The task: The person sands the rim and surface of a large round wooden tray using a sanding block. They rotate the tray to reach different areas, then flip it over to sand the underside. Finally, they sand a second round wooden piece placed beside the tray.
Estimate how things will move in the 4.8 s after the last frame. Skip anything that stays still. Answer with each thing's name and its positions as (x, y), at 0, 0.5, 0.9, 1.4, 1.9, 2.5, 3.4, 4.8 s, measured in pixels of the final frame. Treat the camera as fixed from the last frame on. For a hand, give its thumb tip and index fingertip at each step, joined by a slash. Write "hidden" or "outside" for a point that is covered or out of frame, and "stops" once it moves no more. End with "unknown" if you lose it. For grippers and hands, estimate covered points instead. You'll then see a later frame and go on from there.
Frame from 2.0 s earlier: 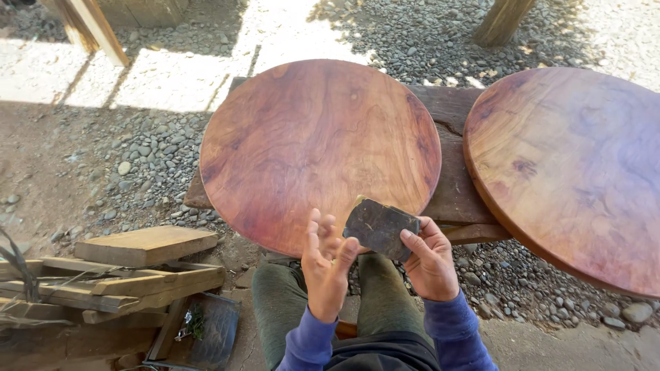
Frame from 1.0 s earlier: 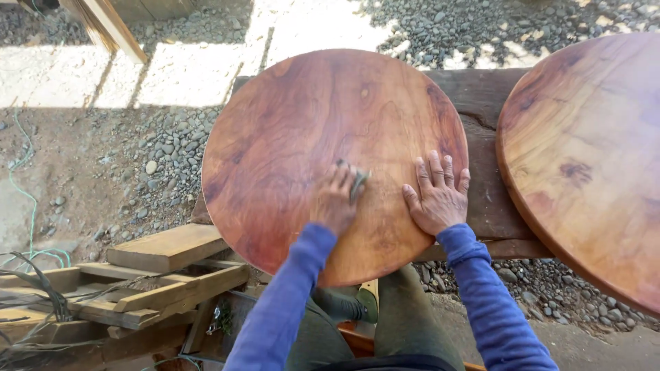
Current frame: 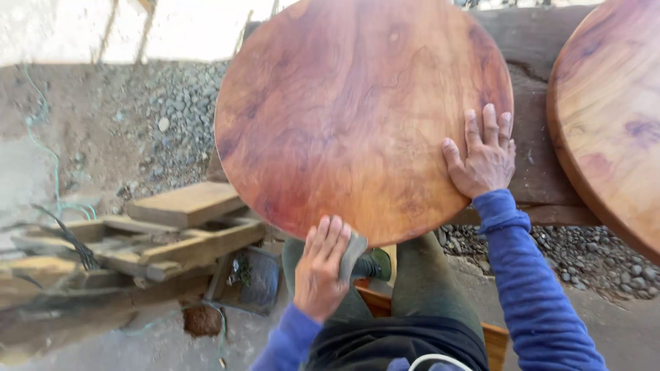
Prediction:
gray and yellow sanding block: (351, 255) (330, 227) (226, 256) (200, 246) (236, 227) (225, 213) (231, 221) (369, 235)
left hand: (345, 245)/(346, 216) (323, 227)/(324, 202) (230, 255)/(221, 239) (230, 239)/(226, 233) (253, 210)/(246, 210) (241, 200)/(239, 200) (247, 215)/(244, 202) (341, 233)/(337, 223)
right hand: (445, 145)/(473, 114) (357, 246)/(391, 184) (306, 232)/(338, 168) (286, 230)/(297, 178) (314, 245)/(281, 190) (313, 239)/(277, 185) (367, 208)/(365, 164) (432, 144)/(458, 119)

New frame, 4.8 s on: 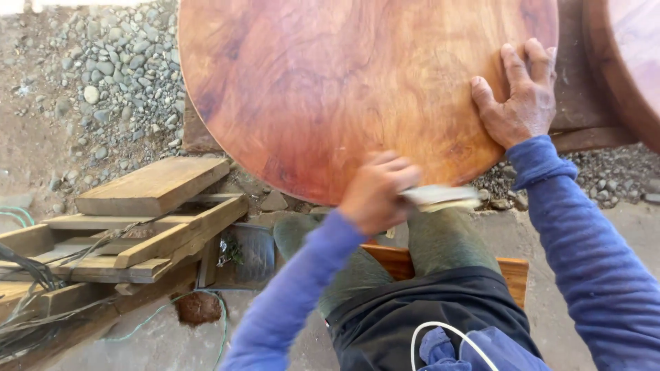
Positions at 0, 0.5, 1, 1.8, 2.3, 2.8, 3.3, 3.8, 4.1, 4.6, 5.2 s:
gray and yellow sanding block: (438, 198) (390, 229) (405, 227) (416, 223) (405, 219) (395, 208) (270, 186) (203, 249) (228, 226) (337, 205) (254, 156)
left hand: (399, 201)/(398, 190) (371, 221)/(368, 214) (382, 226)/(384, 214) (393, 215)/(388, 211) (358, 207)/(361, 209) (365, 205)/(366, 205) (278, 187)/(271, 185) (222, 232)/(220, 228) (235, 213)/(223, 206) (334, 206)/(297, 185) (262, 181)/(236, 156)
right hand: (475, 87)/(505, 53) (476, 90)/(509, 53) (474, 91)/(505, 58) (476, 93)/(503, 64) (472, 92)/(500, 64) (470, 95)/(497, 66) (407, 156)/(417, 99) (264, 174)/(260, 107) (236, 147)/(233, 89) (386, 197)/(371, 125) (385, 192)/(371, 123)

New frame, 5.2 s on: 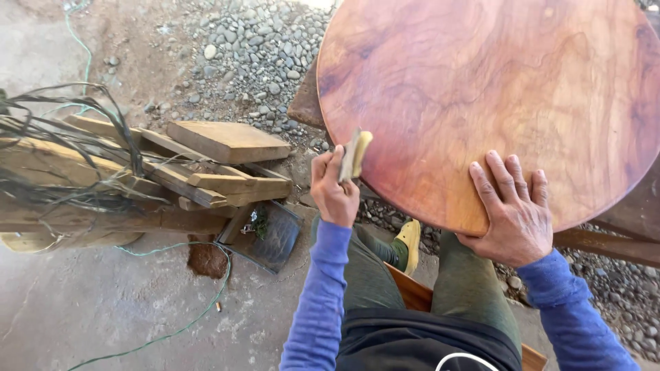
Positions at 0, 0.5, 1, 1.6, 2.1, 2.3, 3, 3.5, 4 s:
gray and yellow sanding block: (354, 156) (349, 120) (339, 98) (369, 156) (405, 184) (420, 193) (325, 130) (286, 210) (423, 254)
left hand: (348, 179)/(342, 149) (337, 147)/(336, 127) (331, 120)/(331, 111) (351, 169)/(353, 147) (381, 198)/(386, 174) (391, 206)/(400, 182) (328, 144)/(327, 143) (310, 216)/(307, 210) (414, 252)/(419, 223)
right hand: (459, 233)/(474, 166) (454, 239)/(475, 166) (459, 238)/(476, 166) (459, 236)/(475, 164) (462, 229)/(481, 162) (464, 226)/(481, 164) (446, 225)/(481, 174) (368, 185)/(381, 141) (487, 228)/(518, 190)

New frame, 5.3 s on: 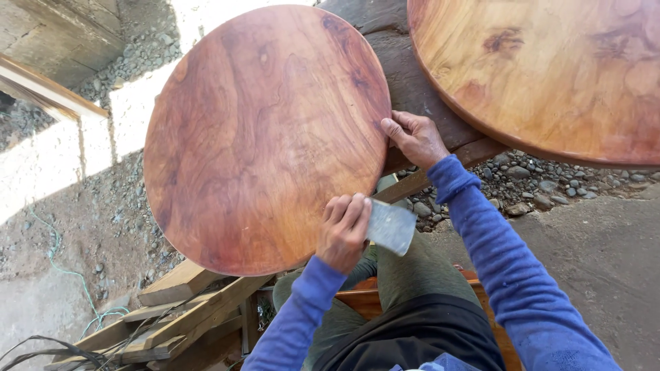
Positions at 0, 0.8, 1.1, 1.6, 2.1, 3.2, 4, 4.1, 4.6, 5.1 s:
gray and yellow sanding block: (389, 227) (392, 229) (405, 169) (400, 187) (396, 209) (363, 259) (231, 325) (237, 334) (232, 353) (234, 322)
left hand: (359, 228)/(362, 202) (368, 222)/(371, 198) (376, 176)/(380, 158) (375, 188)/(376, 168) (371, 205)/(374, 183) (342, 253)/(339, 231) (234, 327)/(236, 326) (241, 333)/(244, 331) (236, 351)/(231, 345) (230, 320)/(228, 306)
right hand: (384, 124)/(378, 116) (406, 111)/(379, 114) (428, 102)/(385, 101) (434, 101)/(389, 96) (435, 100)/(390, 97) (437, 93)/(394, 93) (271, 269)/(256, 227) (248, 270)/(232, 232) (180, 266)/(149, 243) (280, 281)/(250, 236)

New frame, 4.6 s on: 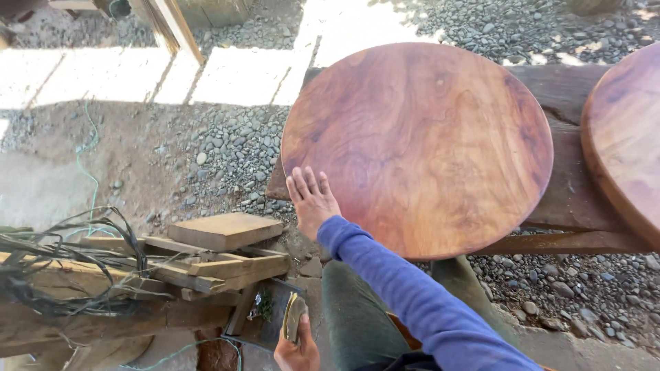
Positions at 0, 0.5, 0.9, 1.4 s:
gray and yellow sanding block: (294, 316) (335, 289) (377, 267) (386, 278)
left hand: (302, 317)/(294, 308) (337, 285)/(332, 271) (375, 260)/(351, 247) (393, 269)/(372, 256)
right hand: (305, 211)/(294, 175) (419, 277)/(422, 223) (423, 273)/(430, 212) (437, 268)/(440, 215)

